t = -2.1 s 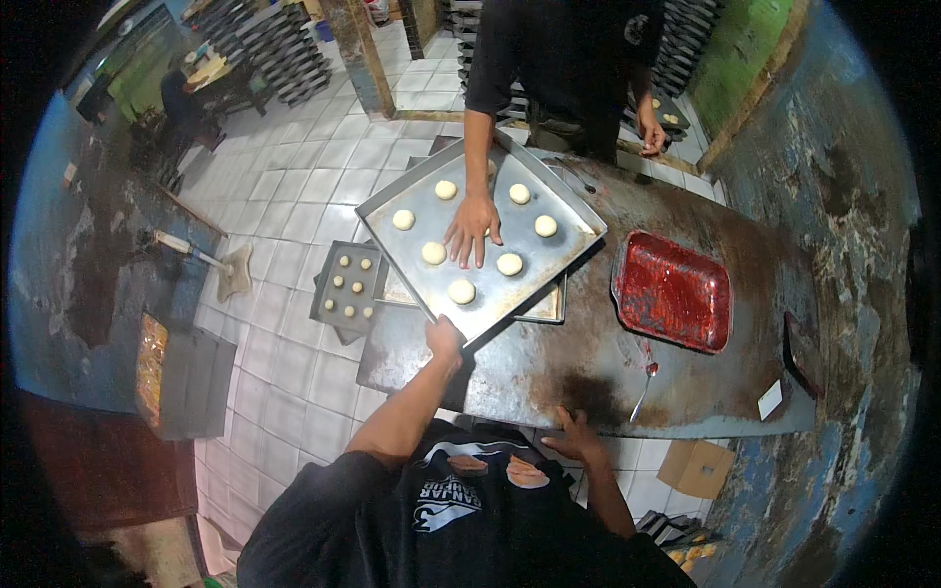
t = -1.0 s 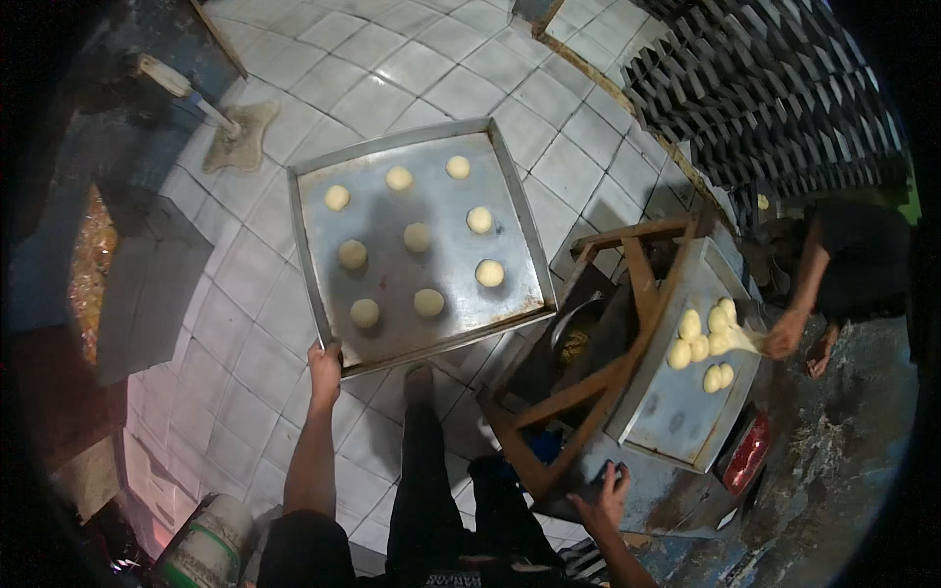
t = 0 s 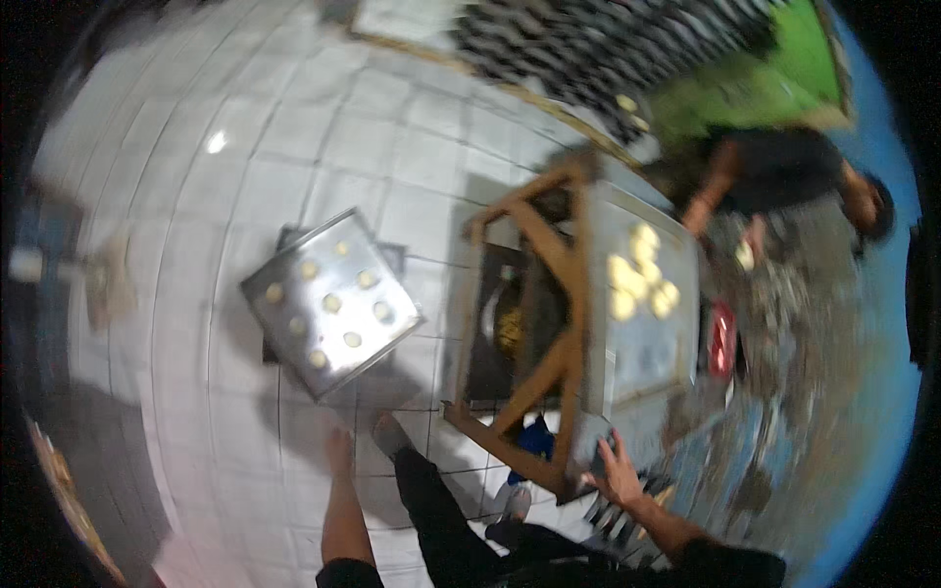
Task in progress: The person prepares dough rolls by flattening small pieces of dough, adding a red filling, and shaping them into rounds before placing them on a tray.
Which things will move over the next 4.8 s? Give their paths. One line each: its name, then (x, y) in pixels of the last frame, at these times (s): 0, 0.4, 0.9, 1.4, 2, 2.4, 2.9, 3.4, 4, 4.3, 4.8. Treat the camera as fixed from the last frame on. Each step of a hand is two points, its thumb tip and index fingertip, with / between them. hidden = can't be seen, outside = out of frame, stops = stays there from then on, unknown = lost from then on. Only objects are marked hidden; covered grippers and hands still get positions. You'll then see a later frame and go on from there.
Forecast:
metal spoon: (695, 419) (695, 419) (695, 419) (695, 419) (695, 419) (701, 413) hidden hidden (726, 401) (728, 428) (728, 428)
pale dough ball: (669, 294) (669, 294) (642, 287) (682, 390) (703, 475) (692, 469) (718, 436) (720, 391) (703, 366) (717, 407) (736, 427)
left hand: (344, 429)/(335, 425) (350, 424)/(345, 416) (427, 577)/(412, 570) (673, 464)/(651, 446) (703, 466)/(696, 457) (696, 469)/(689, 452) (718, 439)/(715, 420) (722, 396)/(716, 382) (707, 367)/(702, 361) (719, 419)/(719, 402) (747, 429)/(741, 416)
right hand: (584, 478)/(602, 441) (637, 443)/(626, 445) (648, 280)/(642, 289) (684, 392)/(682, 377) (712, 476)/(710, 463) (692, 426)/(688, 425) (721, 398)/(718, 392) (709, 376)/(704, 377) (713, 413)/(715, 404) (723, 406)/(721, 392) (737, 431)/(741, 419)

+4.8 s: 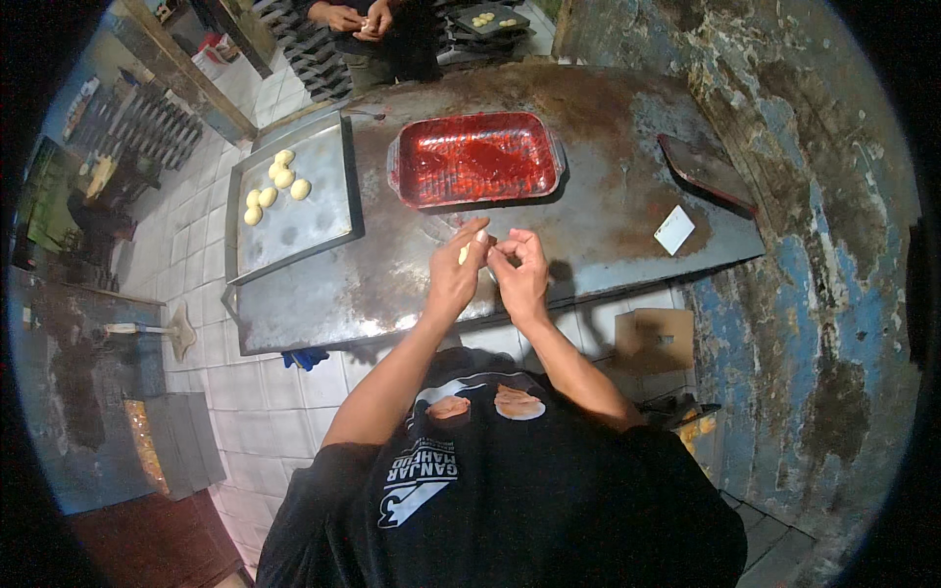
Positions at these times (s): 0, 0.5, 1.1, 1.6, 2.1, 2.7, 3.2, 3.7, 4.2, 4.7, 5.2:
metal spoon: (464, 254) (464, 254) (464, 254) (464, 254) (464, 254) (464, 254) (464, 254) (503, 181) (470, 192) (458, 236) (465, 262)
pale dough ball: (472, 247) (399, 281) (295, 274) (288, 252) (282, 234) stops
pale dough ball: (253, 215) (253, 215) (253, 215) (253, 215) (255, 213) (354, 261) (412, 313) (392, 208) (387, 191) (403, 209) (443, 245)
left hand: (484, 238)/(483, 223) (408, 272)/(406, 256) (259, 256)/(279, 245) (249, 324)/(248, 317) (239, 307)/(245, 302) (338, 249)/(360, 253) (425, 317)/(430, 308) (410, 219)/(407, 197) (402, 197)/(394, 183) (416, 213)/(410, 206) (467, 254)/(462, 241)
right hand: (490, 252)/(509, 229) (416, 254)/(410, 223) (283, 260)/(285, 268) (290, 244)/(282, 228) (257, 213)/(266, 206) (357, 269)/(363, 261) (433, 279)/(432, 277) (503, 192)/(507, 192) (476, 195)/(475, 202) (460, 250)/(459, 237) (486, 241)/(492, 205)

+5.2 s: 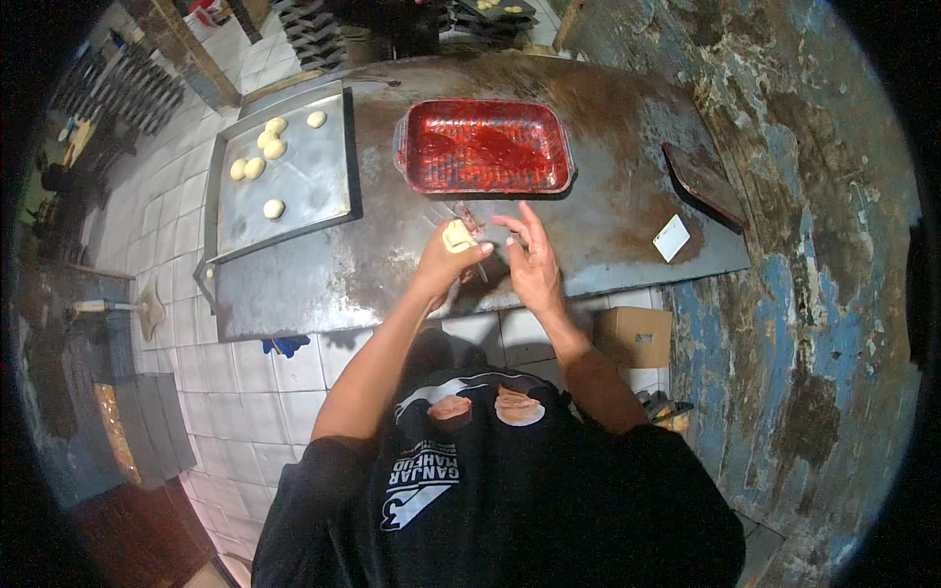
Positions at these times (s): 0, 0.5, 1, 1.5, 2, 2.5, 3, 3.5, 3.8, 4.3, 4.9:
metal spoon: (479, 262) (479, 262) (479, 262) (479, 262) (479, 262) (479, 262) (479, 262) (479, 262) (466, 242) (503, 168) (437, 178)
pale dough ball: (459, 237) (481, 271) (372, 304) (275, 275) (251, 245) (235, 223) stops
pale dough ball: (254, 168) (254, 168) (254, 168) (254, 168) (254, 168) (258, 170) (320, 273) (400, 319) (402, 257) (392, 171) (412, 165)
left hand: (484, 248)/(477, 233) (498, 265)/(494, 237) (396, 304)/(389, 259) (244, 254)/(270, 240) (213, 312)/(200, 309) (225, 290)/(221, 281) (297, 254)/(316, 258) (414, 318)/(417, 307) (422, 277)/(413, 242) (409, 185)/(402, 161) (425, 173)/(410, 152)
right hand: (509, 237)/(519, 201) (505, 260)/(514, 221) (382, 299)/(365, 272) (258, 255)/(259, 268) (239, 232)/(233, 219) (261, 165)/(263, 158) (324, 274)/(325, 266) (403, 322)/(400, 311) (472, 254)/(476, 246) (505, 179)/(508, 185) (446, 192)/(449, 187)

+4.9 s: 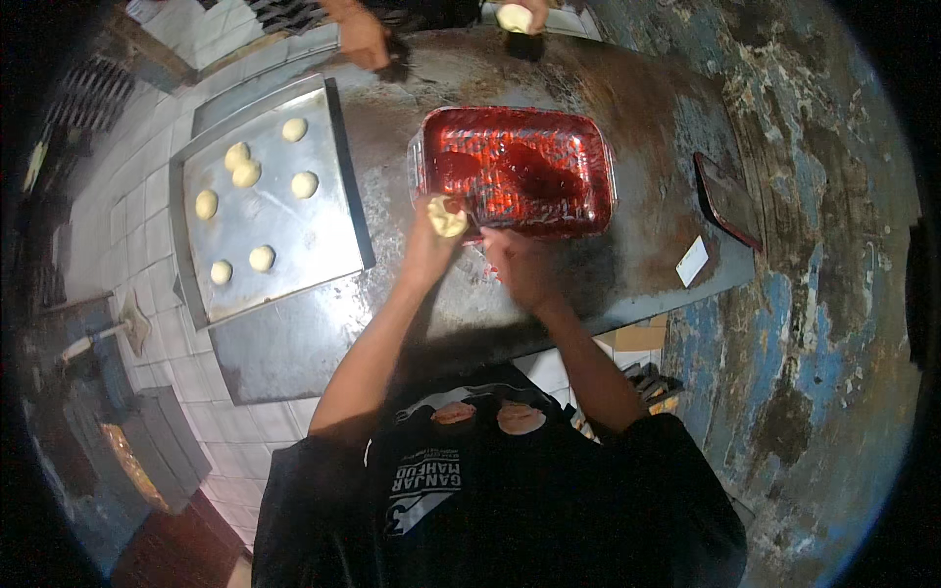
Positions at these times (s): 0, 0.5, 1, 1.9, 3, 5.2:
metal spoon: (473, 225) (505, 276) hidden hidden hidden (536, 193)
pale dough ball: (447, 216) (484, 293) (489, 332) (414, 392) hidden (305, 236)
pale dough ball: (246, 173) (246, 173) (246, 173) (246, 173) (246, 173) (422, 243)
left hand: (461, 222)/(440, 193) (507, 323)/(492, 279) (535, 348)/(536, 327) (424, 427)/(419, 373) (256, 344)/(246, 322) (455, 259)/(441, 215)
right hand: (486, 245)/(487, 234) (510, 290)/(512, 265) (528, 353)/(544, 323) (464, 403)/(466, 366) (314, 240)/(300, 219) (540, 212)/(538, 210)

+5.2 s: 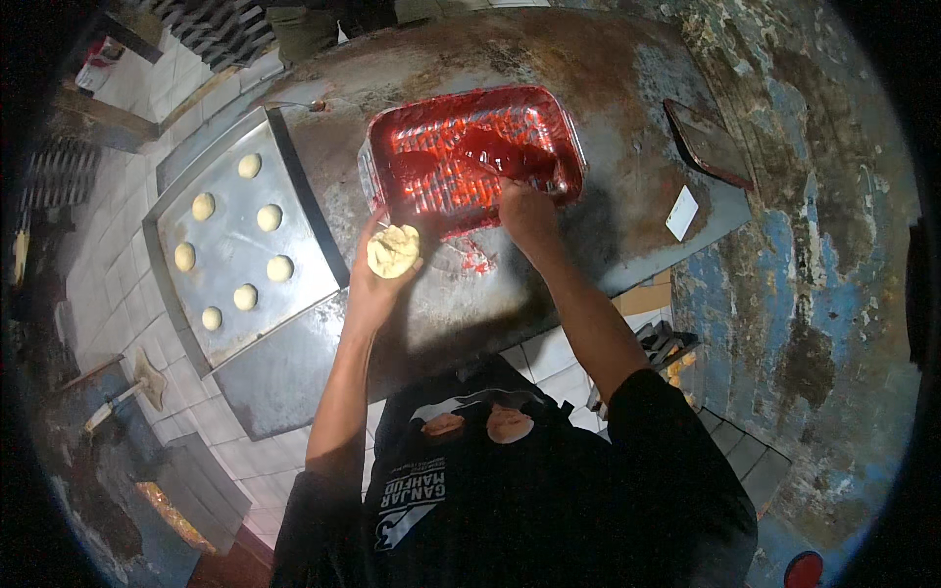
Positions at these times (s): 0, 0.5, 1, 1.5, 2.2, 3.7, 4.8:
metal spoon: (500, 175) (443, 202) (484, 267) (480, 290) stops
pale dough ball: (393, 250) (392, 216) (436, 259) (492, 333) (420, 405) (209, 204) (206, 205)
pale dough ball: (184, 256) (184, 256) (184, 256) (184, 256) (184, 256) (184, 256) (379, 355)
left hand: (420, 263)/(398, 221) (412, 219)/(385, 195) (448, 283)/(432, 253) (524, 344)/(518, 322) (434, 405)/(417, 366) (216, 391)/(208, 373) (328, 354)/(355, 325)
right hand: (508, 193)/(506, 191) (458, 214)/(448, 210) (484, 282)/(483, 264) (527, 349)/(530, 319) (442, 396)/(417, 372) (204, 197)/(204, 178) (379, 371)/(373, 345)

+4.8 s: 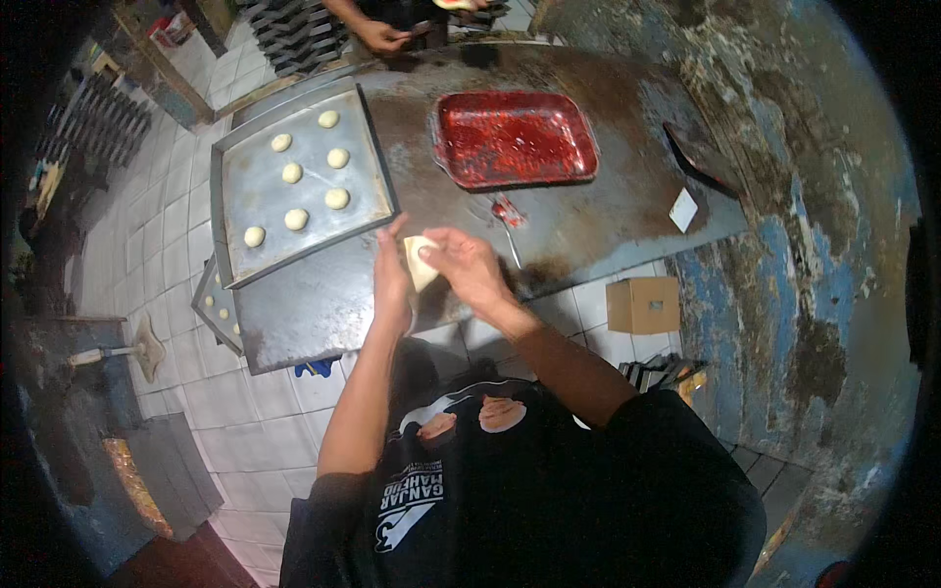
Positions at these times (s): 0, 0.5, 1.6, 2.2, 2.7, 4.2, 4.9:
metal spoon: (509, 235) (505, 220) (491, 153) (483, 217) (483, 217) (483, 217) hidden
pale dough ball: (421, 262) (431, 273) (441, 161) (470, 230) (490, 261) hidden hidden
left hand: (381, 233)/(405, 229) (459, 281)/(451, 260) (459, 158)/(442, 144) (491, 244)/(476, 208) (526, 255)/(519, 243) (253, 255)/(266, 246) (208, 352)/(206, 349)
right hand: (426, 249)/(423, 233) (500, 233)/(505, 228) (504, 155)/(495, 155) (491, 215)/(498, 191) (522, 269)/(535, 234) (257, 250)/(258, 272) (243, 209)/(241, 191)

